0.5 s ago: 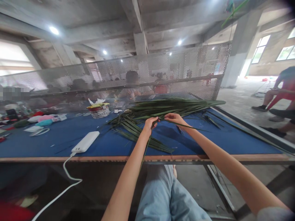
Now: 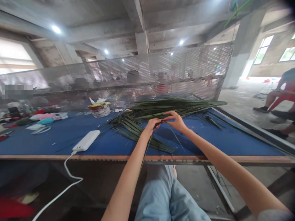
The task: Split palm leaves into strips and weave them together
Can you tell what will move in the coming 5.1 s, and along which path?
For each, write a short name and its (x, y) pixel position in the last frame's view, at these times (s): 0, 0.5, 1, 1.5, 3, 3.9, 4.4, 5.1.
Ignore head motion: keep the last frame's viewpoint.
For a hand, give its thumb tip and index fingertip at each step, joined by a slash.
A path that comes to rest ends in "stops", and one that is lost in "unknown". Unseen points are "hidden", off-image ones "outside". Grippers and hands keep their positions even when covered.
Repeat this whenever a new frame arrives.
left hand: (162, 120)/(162, 123) (163, 117)/(164, 118) (165, 119)/(165, 121) (165, 119)/(165, 122) (163, 117)/(164, 121) (160, 116)/(161, 118) (163, 121)/(166, 119) (167, 122)/(167, 122)

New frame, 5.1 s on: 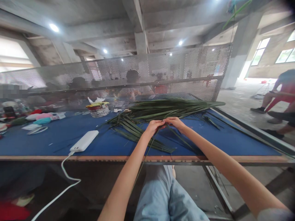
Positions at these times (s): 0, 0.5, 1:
left hand: (166, 122)/(166, 122) (166, 123)/(164, 123) (161, 119)/(159, 119)
right hand: (165, 121)/(164, 122) (168, 113)/(168, 115) (165, 118)/(165, 120)

